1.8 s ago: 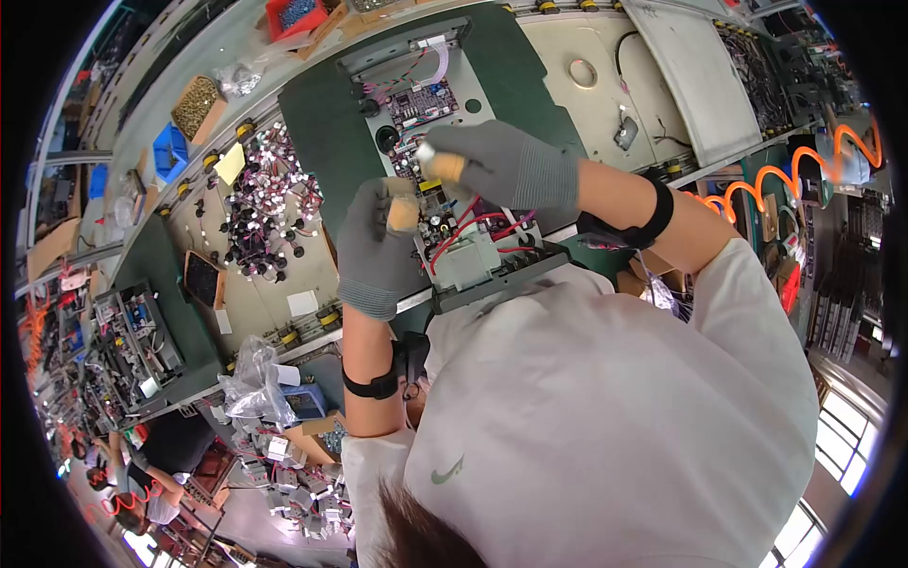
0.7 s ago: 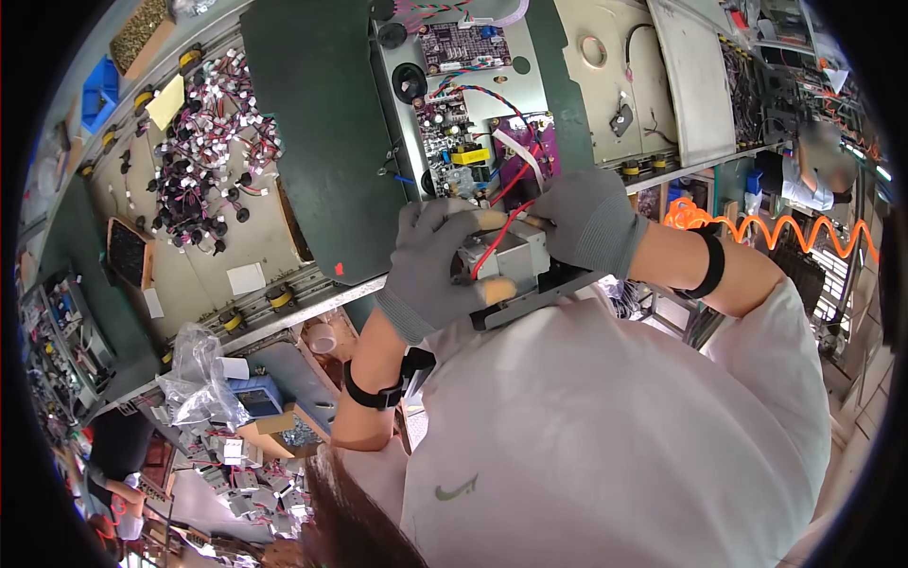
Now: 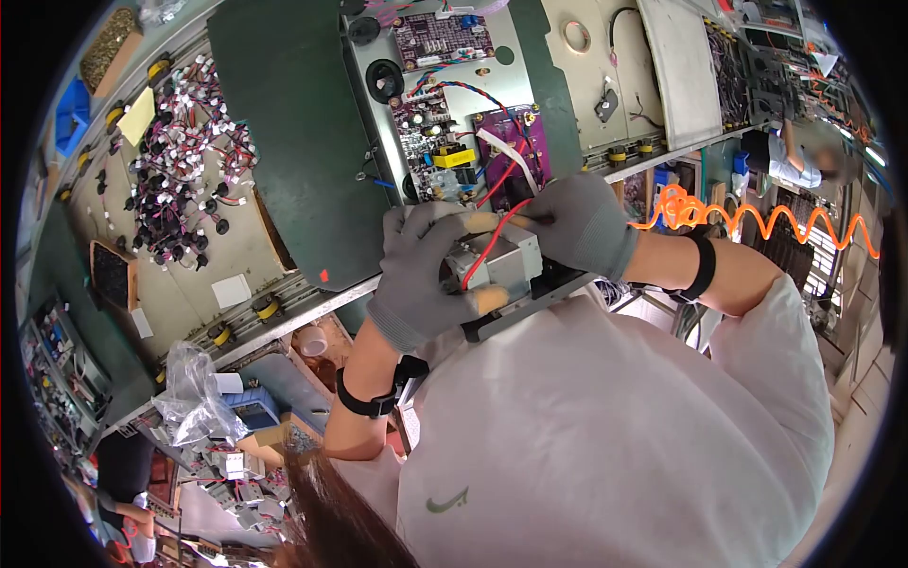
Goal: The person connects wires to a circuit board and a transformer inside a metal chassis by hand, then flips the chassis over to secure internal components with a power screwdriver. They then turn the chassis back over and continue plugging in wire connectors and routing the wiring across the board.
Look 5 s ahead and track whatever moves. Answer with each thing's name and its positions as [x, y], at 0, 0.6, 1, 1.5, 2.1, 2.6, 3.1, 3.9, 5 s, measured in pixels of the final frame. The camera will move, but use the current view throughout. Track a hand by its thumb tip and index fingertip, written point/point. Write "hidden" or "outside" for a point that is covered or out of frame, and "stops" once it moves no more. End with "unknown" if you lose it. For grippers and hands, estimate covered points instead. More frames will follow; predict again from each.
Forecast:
metal chassis with circuit boards and transformer: [457, 142] [467, 144] [463, 146] [463, 147] [480, 153] [505, 139] [525, 129] [524, 138] [477, 146]
flat white cable: [511, 152] [511, 152] [511, 152] [511, 152] [511, 152] [511, 152] [511, 152] [511, 152] [480, 149]
left hand: [496, 293]/[481, 223] [497, 293]/[484, 221] [501, 294]/[484, 223] [492, 292]/[481, 220] [494, 289]/[485, 228] [502, 217]/[491, 206] [497, 211]/[482, 205] [505, 218]/[483, 208] [485, 217]/[474, 205]
right hand: [518, 222]/[526, 221] [537, 223]/[536, 220] [543, 219]/[545, 211] [529, 212]/[535, 197] [538, 220]/[538, 201] [573, 282]/[564, 238] [590, 283]/[586, 253] [578, 270]/[572, 251] [511, 212]/[502, 189]

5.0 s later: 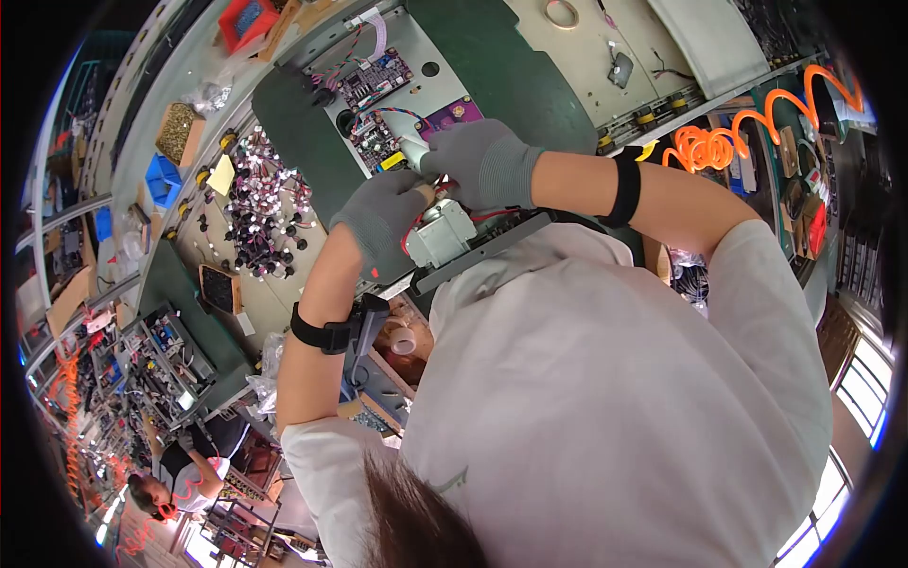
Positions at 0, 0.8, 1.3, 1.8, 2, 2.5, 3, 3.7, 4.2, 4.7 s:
metal chassis with circuit boards and transformer: [404, 145] [404, 145] [410, 149] [411, 145] [412, 144] [410, 144] [409, 143] [414, 141] [416, 140] [430, 128]
flat white cable: [414, 146] [409, 151] [406, 148] [401, 149] [399, 149] [394, 152] [393, 148] [390, 154] [394, 147] [570, 30]
left hand: [420, 196]/[425, 189] [423, 194]/[412, 177] [377, 196]/[367, 178] [391, 216]/[376, 188] [393, 221]/[377, 190] [392, 221]/[377, 188] [393, 220]/[376, 185] [396, 215]/[377, 180] [402, 211]/[381, 176] [413, 201]/[385, 170]
right hand: [452, 188]/[442, 171] [449, 194]/[434, 169] [430, 181]/[450, 172] [429, 189]/[451, 178] [429, 191]/[453, 177] [429, 197]/[449, 183] [435, 192]/[449, 177] [445, 189]/[446, 177] [450, 178]/[449, 173] [556, 134]/[553, 131]

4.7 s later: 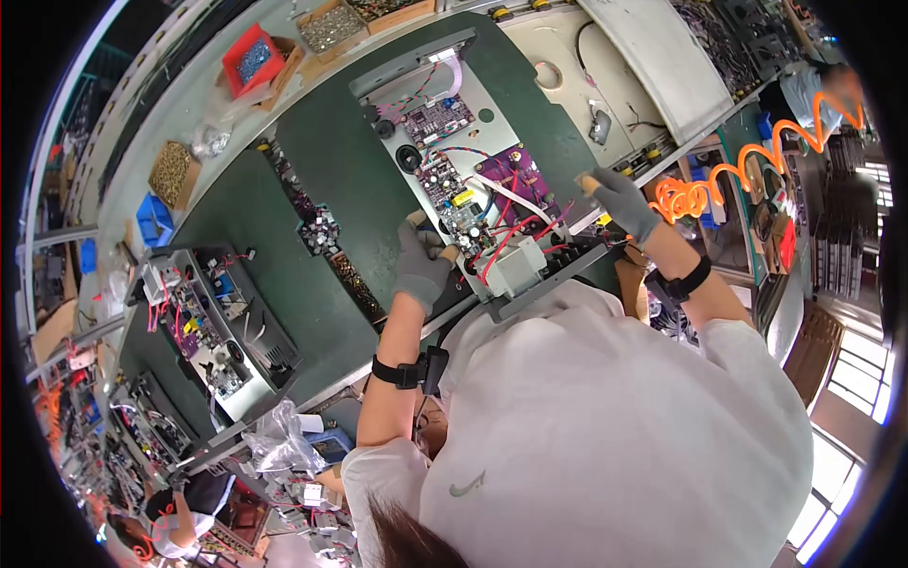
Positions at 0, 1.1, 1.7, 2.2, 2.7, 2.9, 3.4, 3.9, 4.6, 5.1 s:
metal chassis with circuit boards and transformer: [471, 177] [539, 117] [540, 113] [557, 114] [562, 97] [557, 97] [533, 96] [505, 120] [499, 128] [500, 130]
twisted red and black wire with white connector: hidden [548, 217] [548, 217] hidden hidden hidden [537, 145] [514, 199] [512, 203] [475, 224]
left hand: [454, 248]/[424, 217] [483, 196]/[476, 175] [454, 110]/[460, 111] [491, 123]/[485, 111] [605, 181]/[587, 179] [587, 189]/[585, 188] [534, 159]/[534, 137] [506, 203]/[512, 189] [515, 210]/[517, 195] [475, 232]/[466, 215]
right hand: [585, 186]/[579, 184] [666, 167]/[639, 158] [609, 196]/[638, 174] [667, 146]/[655, 142] [673, 114]/[665, 119] [672, 110]/[664, 115] [650, 99]/[639, 106] [626, 129]/[614, 135] [621, 145]/[613, 144] [620, 144]/[611, 144]

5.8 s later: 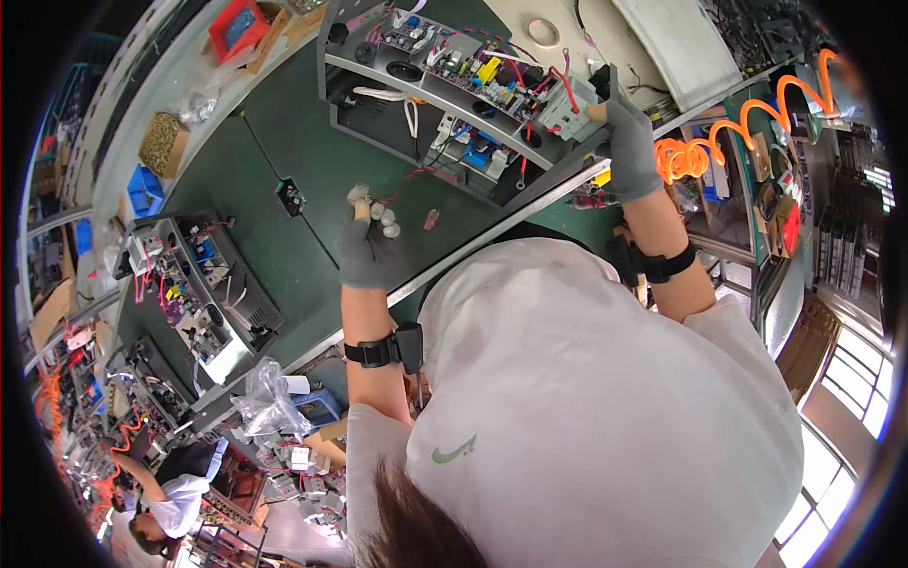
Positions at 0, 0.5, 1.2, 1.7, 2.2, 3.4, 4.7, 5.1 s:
twisted red and black wire with white connector: [400, 186] [405, 194] [410, 185] [458, 198] [454, 204] [453, 205] [427, 169] [434, 170]
left hand: [359, 206]/[368, 187] [385, 207]/[397, 210] [370, 205]/[373, 191] [426, 208]/[430, 195] [427, 213]/[433, 199] [429, 214]/[431, 202] [410, 168]/[407, 149] [425, 167]/[424, 153]
right hand: [599, 109]/[589, 106] [595, 110]/[589, 109] [593, 126]/[585, 120] [596, 125]/[598, 88] [512, 196]/[493, 186] [491, 204]/[483, 196] [456, 176]/[445, 159] [453, 179]/[454, 171]

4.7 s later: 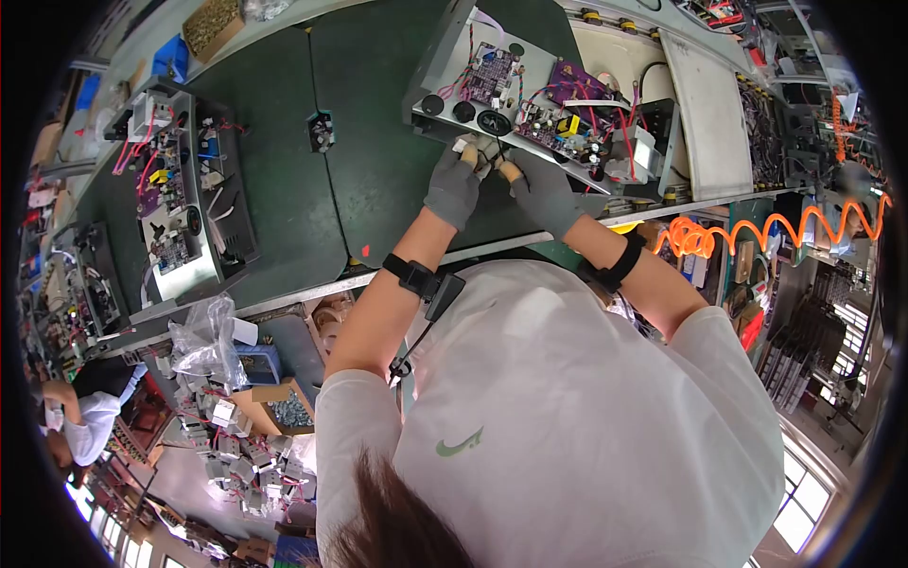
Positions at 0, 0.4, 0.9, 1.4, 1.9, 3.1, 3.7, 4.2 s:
twisted red and black wire with white connector: [485, 158] [488, 162] [489, 161] [494, 149] [497, 144] [525, 94] [527, 105] [519, 109]
left hand: [469, 149]/[471, 131] [481, 156]/[482, 142] [476, 155]/[479, 145] [489, 134]/[494, 127] [495, 138]/[503, 133] [477, 138]/[473, 126] [486, 146]/[487, 145] [492, 132]/[490, 122]
right hand: [512, 175]/[508, 156] [504, 177]/[505, 171] [515, 174]/[513, 160] [516, 129]/[504, 106] [513, 134]/[499, 126] [561, 67]/[541, 63] [534, 77]/[530, 73] [521, 101]/[524, 92]

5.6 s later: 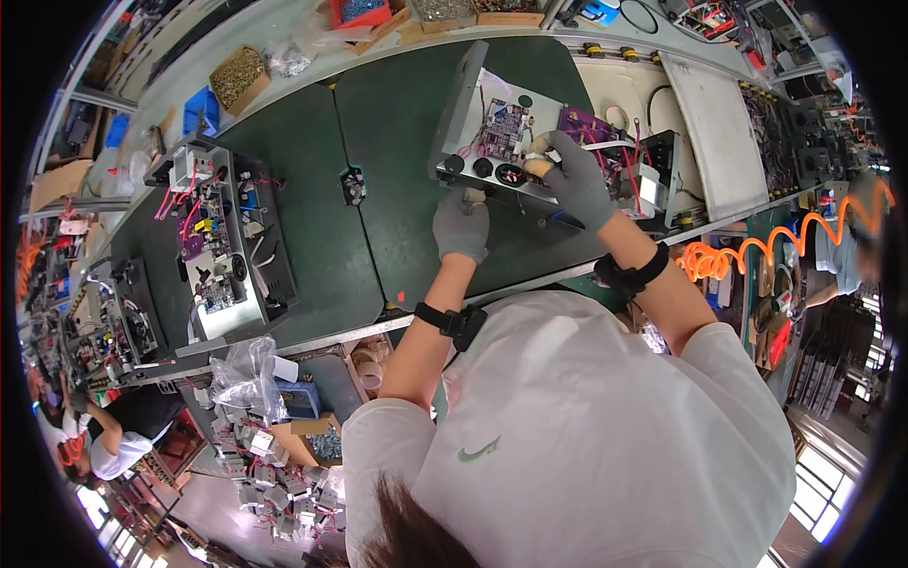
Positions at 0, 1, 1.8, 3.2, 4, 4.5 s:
metal chassis with circuit boards and transformer: [560, 151] [581, 153] [596, 151] [602, 149] [593, 150] [588, 147]
twisted red and black wire with white connector: [528, 163] [527, 162] [513, 150] [517, 150] [498, 145] [499, 142]
left hand: [480, 203]/[474, 190] [523, 175]/[514, 166] [506, 163]/[503, 144] [515, 154]/[508, 145] [498, 148]/[488, 140] [505, 145]/[482, 130]
right hand: [534, 161]/[541, 145] [585, 142]/[566, 139] [578, 151]/[566, 142] [579, 159]/[565, 144] [582, 148]/[567, 144] [574, 158]/[564, 144]

